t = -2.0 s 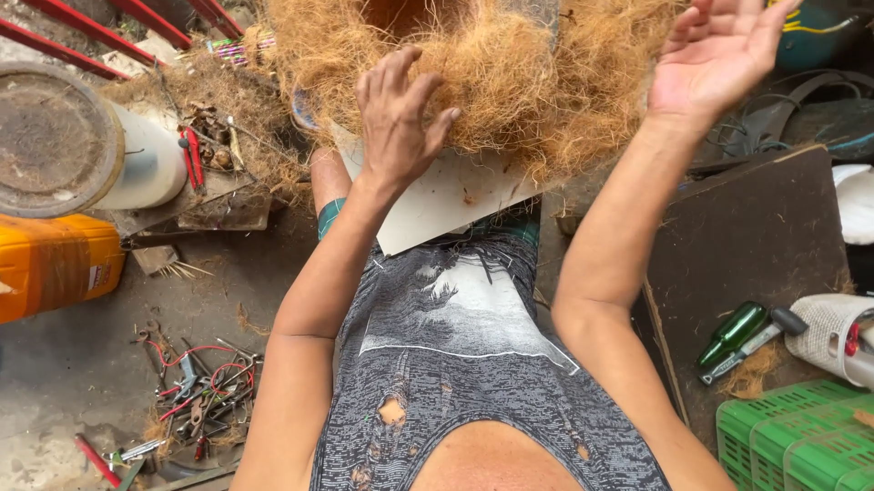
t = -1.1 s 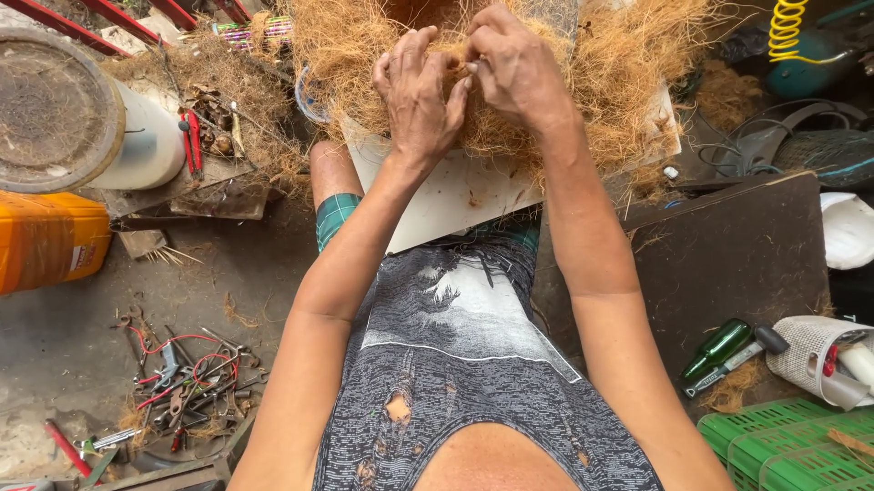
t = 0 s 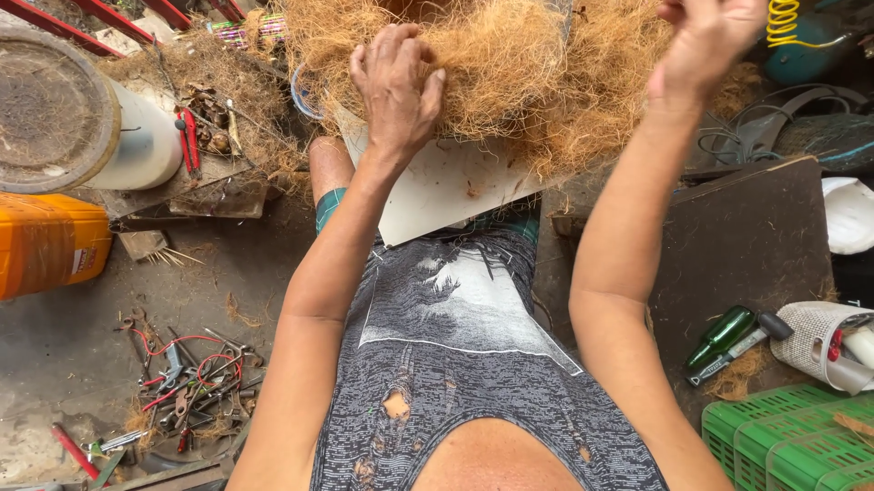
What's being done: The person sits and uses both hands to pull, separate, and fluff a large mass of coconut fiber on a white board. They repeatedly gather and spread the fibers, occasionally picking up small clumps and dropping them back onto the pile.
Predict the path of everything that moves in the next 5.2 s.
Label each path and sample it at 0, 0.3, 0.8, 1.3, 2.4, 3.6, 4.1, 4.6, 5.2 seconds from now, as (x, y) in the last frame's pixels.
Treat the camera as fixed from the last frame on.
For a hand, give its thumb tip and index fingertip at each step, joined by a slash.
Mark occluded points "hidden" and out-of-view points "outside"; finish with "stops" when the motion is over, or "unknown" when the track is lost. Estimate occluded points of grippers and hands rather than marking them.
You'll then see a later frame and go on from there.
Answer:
left hand: (439, 70)/(428, 59) (425, 123)/(431, 82) (424, 82)/(429, 80) (473, 112)/(495, 82) (473, 118)/(470, 75) (408, 78)/(398, 56) (429, 77)/(411, 46) (467, 79)/(461, 45) (509, 135)/(506, 66)

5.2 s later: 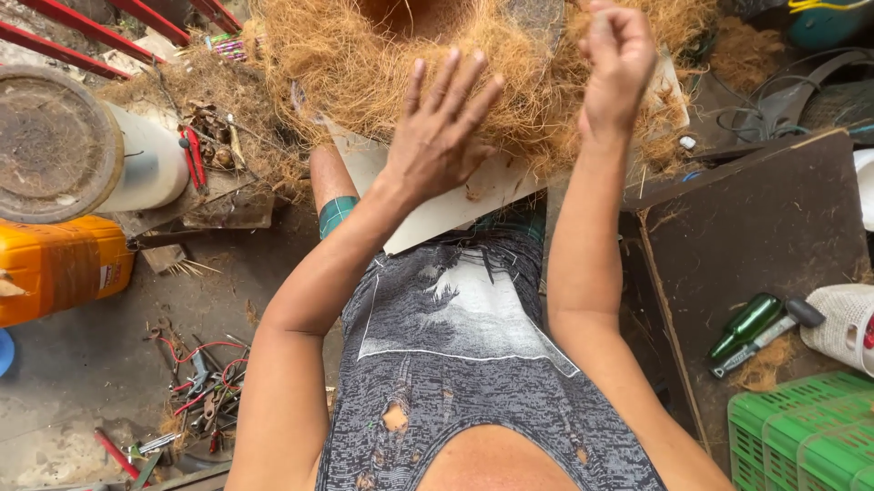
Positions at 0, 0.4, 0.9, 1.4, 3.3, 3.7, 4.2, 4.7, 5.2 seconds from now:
loose pile of coconut fiber: (642, 75) (642, 75) (642, 75) (615, 99) (621, 74) stops
small tuft of coconut fiber: hidden hidden hidden hidden (855, 69) (523, 79) (449, 84) (445, 73) (447, 89)
left hand: (498, 140)/(491, 69) (428, 140)/(480, 113) (383, 132)/(412, 113) (540, 174)/(569, 154) (574, 120)/(606, 93) (507, 77)/(505, 85) (412, 89)/(413, 101) (442, 90)/(424, 82) (433, 104)/(413, 74)
right hand: (595, 20)/(594, 24) (730, 97)/(727, 102) (689, 143)/(688, 149) (606, 38)/(613, 54) (850, 44)/outside (534, 71)/(531, 64) (465, 60)/(473, 40) (455, 52)/(451, 64) (438, 69)/(438, 58)

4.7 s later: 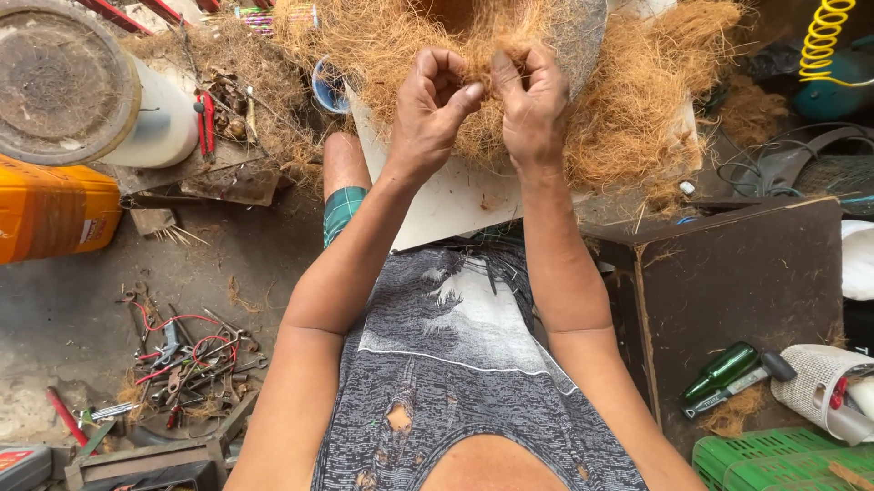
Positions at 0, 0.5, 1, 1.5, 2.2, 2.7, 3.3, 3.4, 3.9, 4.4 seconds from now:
small tuft of coconut fiber: (486, 71) (486, 86) (492, 95) (271, 147) (400, 124) (430, 116) (437, 111) (456, 116) (506, 106) (527, 138)
left hand: (481, 87)/(465, 76) (469, 100)/(455, 67) (439, 127)/(425, 95) (243, 165)/(226, 125) (394, 130)/(363, 87) (430, 122)/(403, 71) (435, 113)/(415, 71) (442, 117)/(418, 71) (495, 131)/(475, 83) (516, 132)/(518, 135)
right hand: (499, 52)/(492, 63) (482, 65)/(482, 54) (535, 28)/(544, 25) outside (574, 55)/(579, 11) (527, 105)/(524, 110) (491, 127)/(501, 73) (474, 114)/(487, 110) (510, 115)/(516, 99) (530, 129)/(586, 67)

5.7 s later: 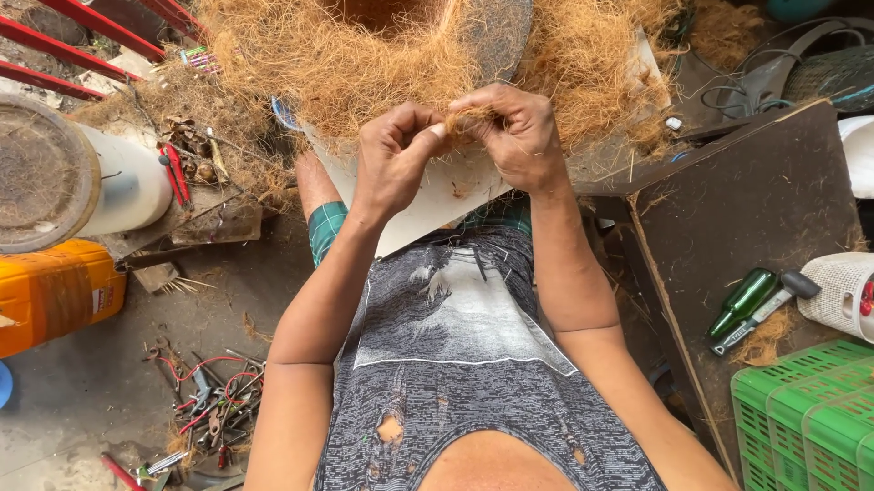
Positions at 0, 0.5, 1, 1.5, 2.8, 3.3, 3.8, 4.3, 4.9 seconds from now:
loose pile of coconut fiber: (584, 65) (584, 65) (584, 65) (584, 65) (584, 65) (584, 65) (591, 61) (614, 54) (624, 35)
small tuft of coconut fiber: (462, 123) (465, 129) (465, 131) (454, 123) (458, 159) hidden hidden hidden hidden
left hand: (443, 125)/(444, 137) (457, 137)/(458, 142) (459, 134)/(460, 140) (416, 99)/(417, 108) (447, 165)/(431, 146) (417, 187)/(425, 182) (535, 170)/(556, 136) (576, 81)/(563, 21) (528, 64)/(556, 4)
right hand: (470, 115)/(456, 110) (459, 121)/(459, 109) (464, 117)/(463, 106) (485, 129)/(480, 142) (466, 150)/(470, 136) (649, 63)/(658, 45) (610, 38)/(618, 41) (635, 39)/(639, 45) (655, 42)/(658, 42)

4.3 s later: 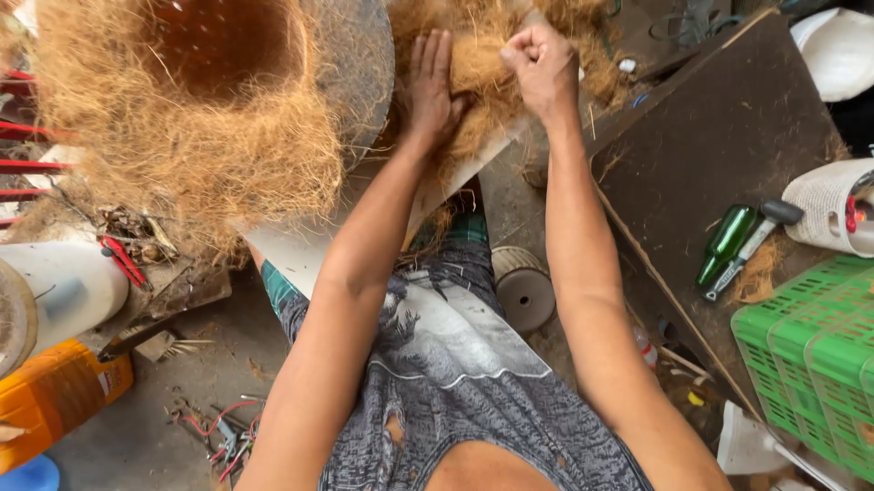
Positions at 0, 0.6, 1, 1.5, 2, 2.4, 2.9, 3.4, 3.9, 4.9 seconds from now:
loose pile of coconut fiber: (481, 75) (482, 57) (484, 61) (479, 77) (462, 87) (447, 87) (454, 81) (482, 83) (495, 98) (473, 72)
left hand: (479, 86)/(443, 34) (426, 81)/(429, 20) (451, 75)/(456, 73) (435, 104)/(436, 63) (420, 175)/(421, 123) (426, 156)/(433, 113) (431, 153)/(431, 118) (434, 69)/(442, 25) (403, 67)/(415, 49) (485, 98)/(417, 18)
right hand: (506, 47)/(511, 53) (523, 49)/(525, 49) (531, 24)/(528, 24) (531, 87)/(526, 87) (464, 145)/(445, 147) (480, 81)/(426, 43) (504, 19)/(496, 20) (515, 55)/(521, 22) (567, 51)/(567, 40) (497, 59)/(493, 34)

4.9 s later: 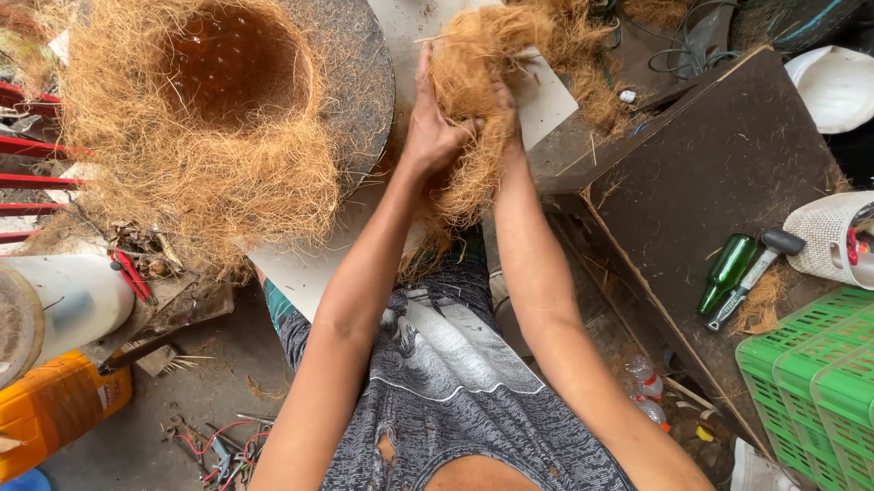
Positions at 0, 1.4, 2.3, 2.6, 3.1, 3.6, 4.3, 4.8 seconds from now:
loose pile of coconut fiber: (472, 95) (449, 126) (467, 94) (348, 192) stops
large clump of coconut fiber: hidden (490, 70) (803, 14) (413, 112) (270, 165) (266, 164) (252, 146) (263, 155)
left hand: (486, 121)/(421, 45) (434, 79)/(456, 72) (422, 103)/(439, 41) (404, 189)/(401, 160) (244, 179)/(220, 171) (246, 186)/(216, 171) (225, 193)/(226, 208) (212, 199)/(214, 210)
right hand: (498, 84)/(495, 60) (523, 45)/(523, 52) outside (437, 83)/(425, 77) (299, 107)/(303, 119) (307, 112)/(290, 113) (271, 154)/(299, 93) (310, 126)/(326, 110)

